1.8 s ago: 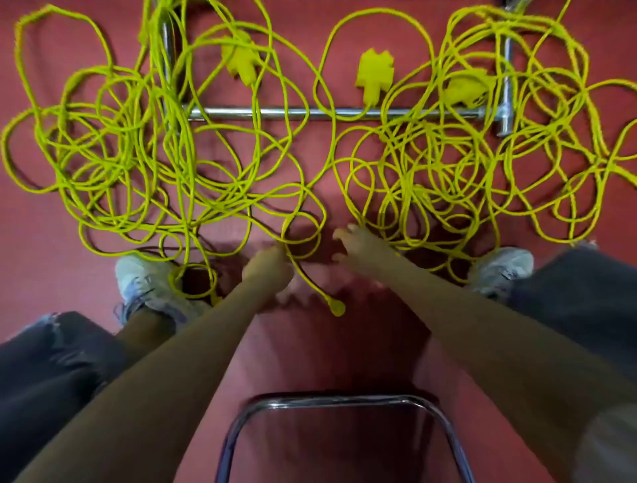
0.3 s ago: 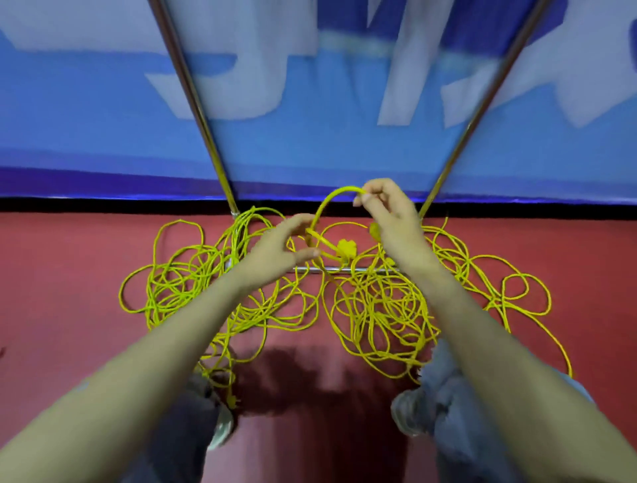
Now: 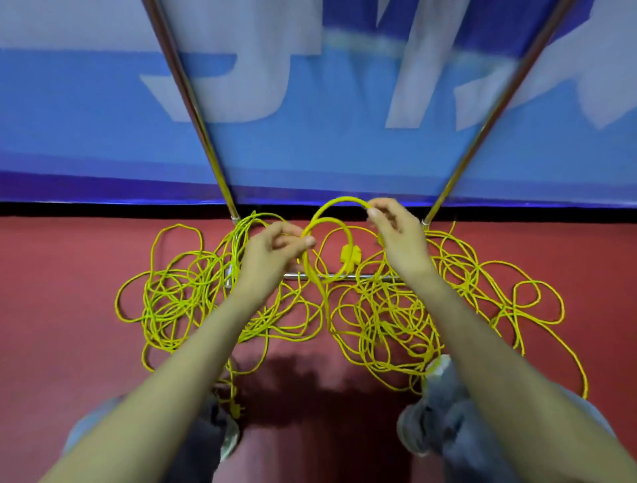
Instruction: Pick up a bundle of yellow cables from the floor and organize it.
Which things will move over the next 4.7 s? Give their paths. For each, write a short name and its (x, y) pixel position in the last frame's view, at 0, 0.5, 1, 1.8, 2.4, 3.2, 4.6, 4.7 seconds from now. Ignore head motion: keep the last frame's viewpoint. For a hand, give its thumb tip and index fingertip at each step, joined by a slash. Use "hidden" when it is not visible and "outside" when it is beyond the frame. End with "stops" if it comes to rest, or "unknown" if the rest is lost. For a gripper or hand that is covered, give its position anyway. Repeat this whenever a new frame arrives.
yellow extension cable: (328, 234) (319, 231) (327, 229) (320, 232) (333, 226) (334, 221) (354, 216) (347, 227)
left hand: (311, 241)/(303, 237) (296, 222)/(300, 221) (309, 220)/(307, 220) (292, 233)/(292, 227) (305, 217)/(308, 212) (327, 294)/(331, 275) (269, 214)/(274, 210) (290, 218)/(294, 214)
right hand: (370, 212)/(365, 207) (364, 210)/(369, 213) (334, 219)/(335, 225) (349, 227)/(347, 220) (370, 219)/(369, 203) (371, 181)/(363, 177) (382, 202)/(377, 196) (373, 209)/(368, 201)

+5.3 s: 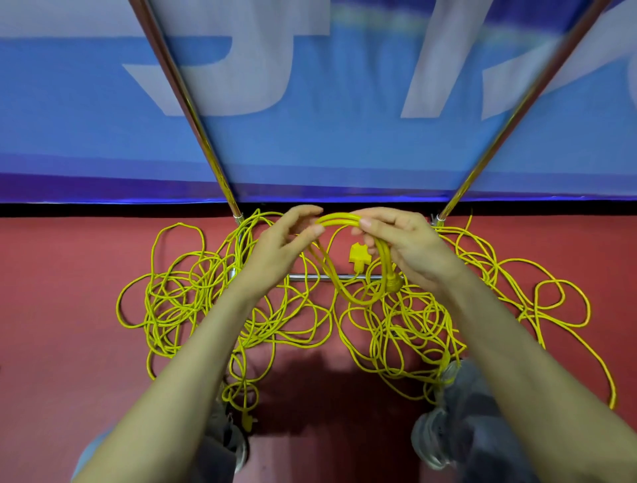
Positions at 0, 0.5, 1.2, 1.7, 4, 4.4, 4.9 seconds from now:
yellow extension cable: (353, 254) (355, 233) (340, 244) (316, 248) (309, 228) (292, 250) (309, 256)
left hand: (322, 227)/(326, 217) (304, 225)/(306, 219) (306, 223)/(304, 241) (314, 225)/(326, 218) (289, 230)/(301, 228) (290, 270)/(296, 274) (299, 257)/(300, 266)
right hand: (359, 221)/(348, 216) (397, 199)/(383, 200) (345, 244)/(342, 224) (321, 277)/(320, 266) (391, 218)/(389, 218) (403, 195)/(398, 206) (416, 197)/(411, 209)

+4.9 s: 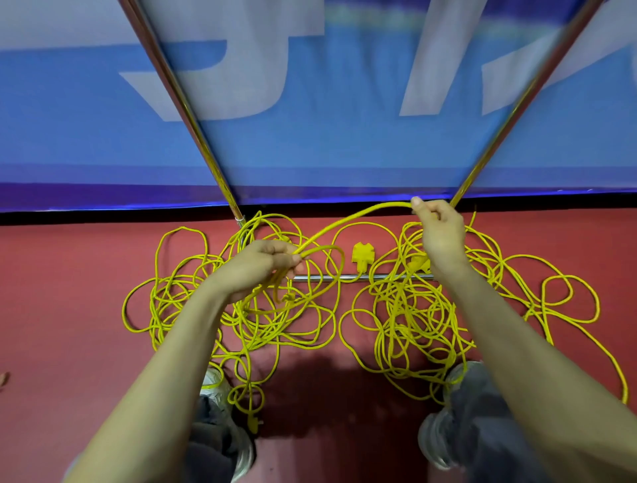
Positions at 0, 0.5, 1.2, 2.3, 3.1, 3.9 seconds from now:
yellow extension cable: (309, 259) (312, 265) (317, 252) (285, 238) (287, 246) (302, 262)
left hand: (298, 260)/(300, 269) (304, 251)/(315, 255) (301, 237)/(310, 235) (277, 208)/(280, 210) (275, 218)/(262, 213) (311, 250)/(300, 196)
right hand: (416, 196)/(411, 208) (336, 246)/(349, 220) (340, 273)/(334, 262) (367, 266)/(378, 277) (393, 268)/(386, 257) (333, 271)/(334, 249)

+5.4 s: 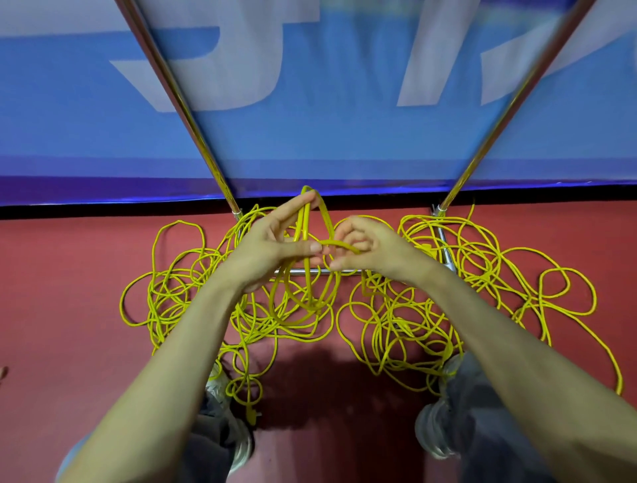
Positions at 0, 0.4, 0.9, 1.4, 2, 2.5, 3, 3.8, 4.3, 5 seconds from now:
left hand: (318, 248)/(317, 192) (286, 243)/(300, 195) (312, 242)/(320, 207) (291, 221)/(305, 207) (294, 223)/(304, 209) (278, 208)/(296, 197) (297, 230)/(305, 225) (297, 231)/(313, 216) (261, 200)/(281, 191) (324, 245)/(327, 226)
right hand: (332, 271)/(337, 246) (350, 229)/(345, 225) (348, 225)/(350, 219) (374, 220)/(378, 226) (370, 207)/(369, 206) (375, 241)/(379, 245) (363, 199)/(357, 197) (347, 234)/(351, 193) (375, 271)/(387, 271) (343, 255)/(330, 251)

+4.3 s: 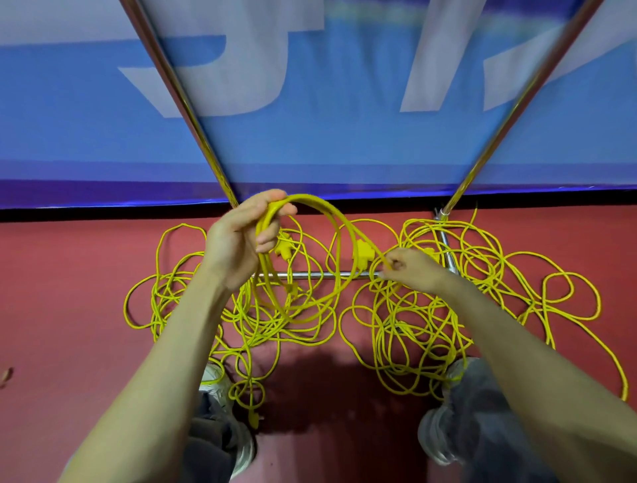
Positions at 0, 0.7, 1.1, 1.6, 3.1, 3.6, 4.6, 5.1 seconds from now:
yellow extension cable: (309, 259) (314, 267) (307, 251) (308, 282) (321, 262) (292, 249) (324, 286) (302, 271)
left hand: (267, 205)/(286, 196) (328, 249)/(331, 231) (295, 210)/(289, 196) (301, 225)/(316, 243) (295, 206)/(313, 194) (276, 209)/(288, 194) (339, 257)/(346, 248) (321, 250)/(322, 228)
right hand: (378, 275)/(390, 275) (347, 259)/(334, 255) (369, 284)/(374, 284) (361, 254)/(348, 245) (347, 297)/(362, 265) (395, 275)/(403, 275) (349, 244)/(357, 228) (391, 226)/(394, 217)

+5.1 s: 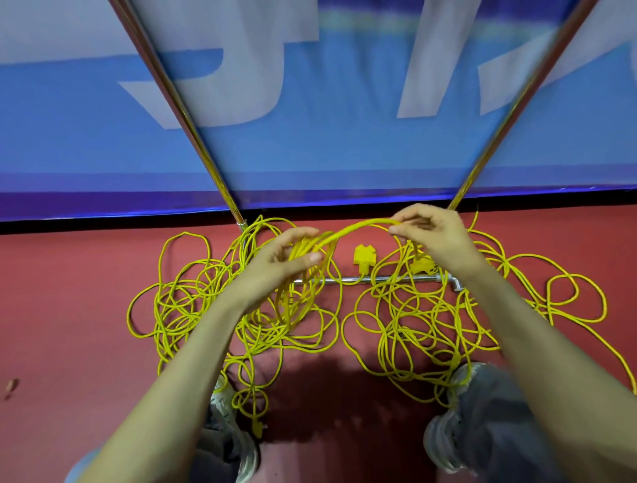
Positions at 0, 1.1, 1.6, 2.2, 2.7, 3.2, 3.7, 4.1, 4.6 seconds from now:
yellow extension cable: (302, 279) (312, 272) (316, 287) (300, 273) (313, 287) (313, 259) (292, 271) (299, 272) (272, 282)
left hand: (320, 257)/(321, 235) (312, 257)/(319, 227) (335, 274)/(336, 245) (312, 256)/(308, 236) (316, 251)/(325, 242) (271, 211)/(281, 205) (293, 230)/(303, 227) (300, 254)/(294, 241) (279, 253)/(287, 253)
right hand: (389, 232)/(392, 223) (383, 230)/(385, 222) (340, 257)/(336, 250) (378, 228)/(375, 230) (371, 223)/(371, 224) (404, 268)/(409, 273) (410, 256)/(415, 258) (409, 244)/(412, 252) (411, 234)/(414, 228)

